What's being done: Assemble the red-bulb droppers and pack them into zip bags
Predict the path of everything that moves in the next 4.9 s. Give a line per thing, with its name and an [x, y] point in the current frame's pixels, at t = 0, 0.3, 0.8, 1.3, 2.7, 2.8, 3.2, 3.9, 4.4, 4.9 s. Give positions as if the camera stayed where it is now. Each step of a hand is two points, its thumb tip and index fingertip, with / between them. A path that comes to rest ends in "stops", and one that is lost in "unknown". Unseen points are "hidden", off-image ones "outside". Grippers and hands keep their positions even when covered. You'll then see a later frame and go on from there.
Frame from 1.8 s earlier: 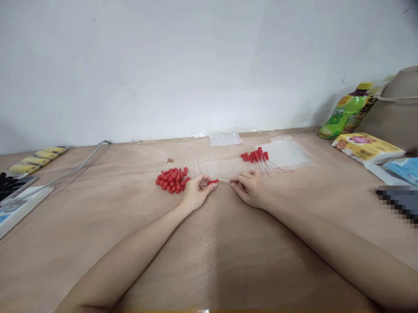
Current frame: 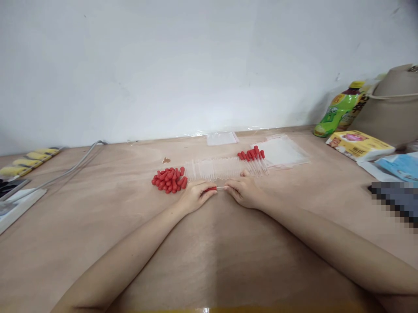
red rubber bulb: [211, 189] [210, 187] [212, 190] [220, 171] hidden hidden hidden hidden hidden hidden
clear glass dropper tube: [223, 188] [222, 186] [224, 189] [232, 175] hidden hidden hidden hidden hidden hidden
clear glass dropper tube: hidden hidden hidden hidden hidden hidden [238, 162] [229, 180] [225, 184] [223, 186]
left hand: [216, 192]/[218, 189] [215, 191]/[215, 185] [218, 192]/[218, 189] [212, 186]/[212, 172] [190, 176]/[183, 178] [190, 180]/[182, 180] [187, 180]/[182, 184] [211, 185]/[213, 182] stops
right hand: [226, 187]/[226, 191] [227, 187]/[223, 186] [225, 188]/[225, 189] [234, 174]/[237, 179] [241, 166]/[242, 165] [240, 166]/[242, 165] [241, 165]/[244, 171] [236, 186]/[232, 182] [232, 188]/[227, 184] [231, 191]/[226, 190]

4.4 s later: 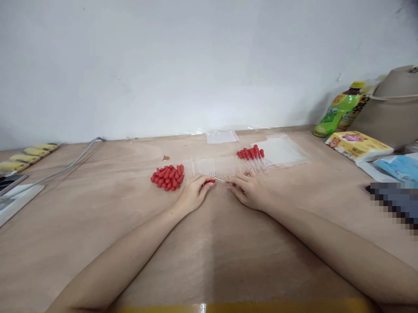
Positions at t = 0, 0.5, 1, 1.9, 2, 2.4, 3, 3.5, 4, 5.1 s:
red rubber bulb: [210, 181] [208, 182] [210, 190] [209, 191] [209, 192] [209, 191] [247, 144] hidden hidden hidden
clear glass dropper tube: [223, 182] [222, 184] [223, 189] [222, 190] [222, 190] [222, 189] [251, 155] hidden hidden hidden
left hand: [212, 183]/[215, 182] [211, 184]/[212, 183] [214, 192]/[216, 192] [215, 194]/[216, 192] [215, 194]/[216, 192] [215, 192]/[216, 190] [211, 188]/[215, 179] [214, 190]/[217, 190] [200, 172]/[196, 174] [194, 159]/[194, 158]
right hand: [230, 186]/[226, 182] [230, 189]/[225, 188] [231, 189]/[226, 190] [227, 189]/[227, 193] [226, 189]/[228, 194] [224, 188]/[226, 195] [252, 156]/[254, 163] [251, 158]/[256, 166] [239, 162]/[240, 166] [243, 172]/[243, 174]

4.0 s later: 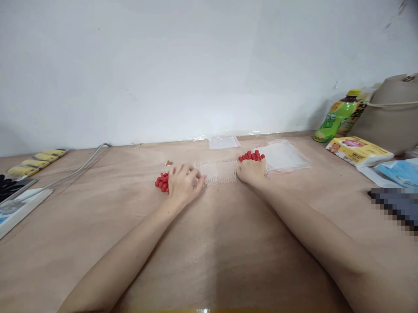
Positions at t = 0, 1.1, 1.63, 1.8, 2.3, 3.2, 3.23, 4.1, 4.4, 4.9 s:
red rubber bulb: hidden [198, 167] [210, 187] [210, 188] [211, 191] [212, 198] [212, 198] [254, 149] [257, 153] hidden
clear glass dropper tube: hidden [242, 175] [223, 187] [223, 188] [224, 193] [224, 197] [224, 197] [259, 159] [260, 163] hidden
left hand: [204, 177]/[199, 179] [198, 164]/[197, 164] [215, 192]/[210, 189] [215, 193]/[211, 186] [216, 194]/[217, 192] [218, 200]/[219, 199] [218, 201]/[220, 199] [216, 200]/[217, 193] stops
right hand: [241, 167]/[243, 171] [245, 177]/[246, 178] [231, 191]/[226, 188] [231, 192]/[226, 189] [229, 197]/[225, 196] [227, 197]/[227, 201] [227, 197]/[227, 201] [257, 157]/[258, 160] [256, 161]/[255, 161] [250, 162]/[255, 160]

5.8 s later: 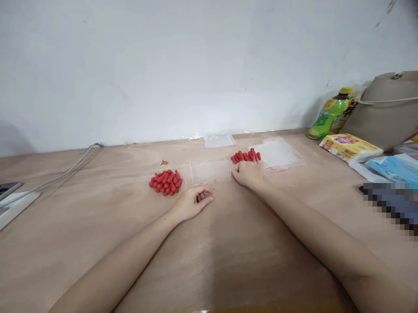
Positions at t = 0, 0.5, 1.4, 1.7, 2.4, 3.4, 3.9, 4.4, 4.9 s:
red rubber bulb: hidden hidden [199, 174] [210, 188] [211, 192] [210, 193] [252, 152] hidden hidden
clear glass dropper tube: hidden [233, 168] [230, 174] [223, 184] [223, 190] [221, 193] [258, 160] hidden hidden
left hand: [212, 198]/[213, 194] [179, 169]/[175, 167] [200, 177]/[204, 174] [213, 191]/[215, 185] [213, 193]/[216, 193] [214, 195]/[216, 193] [211, 192]/[214, 186] [212, 192]/[214, 192] [181, 167]/[174, 168]
right hand: [236, 169]/[239, 173] [238, 171]/[241, 173] [234, 180]/[231, 176] [232, 187]/[228, 186] [232, 190]/[226, 191] [226, 192]/[228, 198] [253, 160]/[257, 165] [238, 163]/[243, 169] [231, 167]/[232, 168]

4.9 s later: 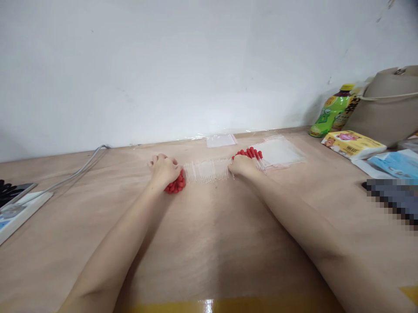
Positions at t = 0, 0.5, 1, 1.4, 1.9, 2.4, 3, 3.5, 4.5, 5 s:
red rubber bulb: hidden hidden [206, 182] [208, 184] [202, 187] [207, 183] [208, 184] [211, 189] [210, 189] [252, 151]
clear glass dropper tube: hidden [239, 166] [224, 181] [220, 184] [218, 189] [221, 182] [221, 184] [222, 187] [221, 190] [256, 158]
left hand: [184, 166]/[177, 167] [186, 161]/[179, 164] [205, 182]/[206, 181] [207, 184]/[209, 183] [212, 188]/[211, 186] [209, 186]/[211, 182] [211, 187]/[213, 183] [215, 191]/[217, 191] [213, 192]/[216, 185] [211, 193]/[215, 189]
right hand: [233, 166]/[234, 167] [242, 170]/[244, 173] [234, 184]/[230, 183] [229, 188]/[225, 187] [227, 191]/[224, 191] [229, 187]/[228, 187] [228, 186]/[226, 187] [229, 186]/[227, 188] [225, 192]/[226, 199] [254, 158]/[257, 165]

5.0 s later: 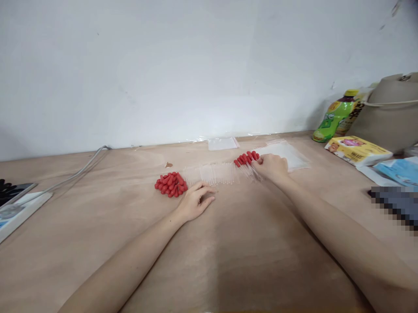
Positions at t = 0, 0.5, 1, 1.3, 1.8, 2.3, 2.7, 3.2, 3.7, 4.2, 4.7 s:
red rubber bulb: hidden hidden hidden hidden [165, 178] [200, 177] [214, 188] [214, 191] [215, 196] [213, 196] [246, 151]
clear glass dropper tube: hidden hidden hidden [237, 162] [241, 179] [237, 181] [227, 187] [226, 191] [227, 195] [224, 195] [251, 162]
left hand: [213, 198]/[217, 193] [213, 198]/[217, 196] [209, 190]/[211, 188] [179, 170]/[174, 168] [171, 181]/[164, 181] [198, 179]/[198, 175] [215, 191]/[218, 188] [217, 192]/[220, 193] [220, 198]/[222, 198] [219, 198]/[221, 196] [216, 196]/[218, 194]
right hand: [257, 162]/[260, 169] [247, 165]/[253, 173] [238, 171]/[239, 176] [240, 168]/[243, 170] [245, 180]/[247, 183] [243, 184]/[240, 183] [236, 192]/[227, 187] [232, 192]/[224, 191] [233, 194]/[226, 195] [227, 195]/[223, 199] [249, 162]/[252, 170]

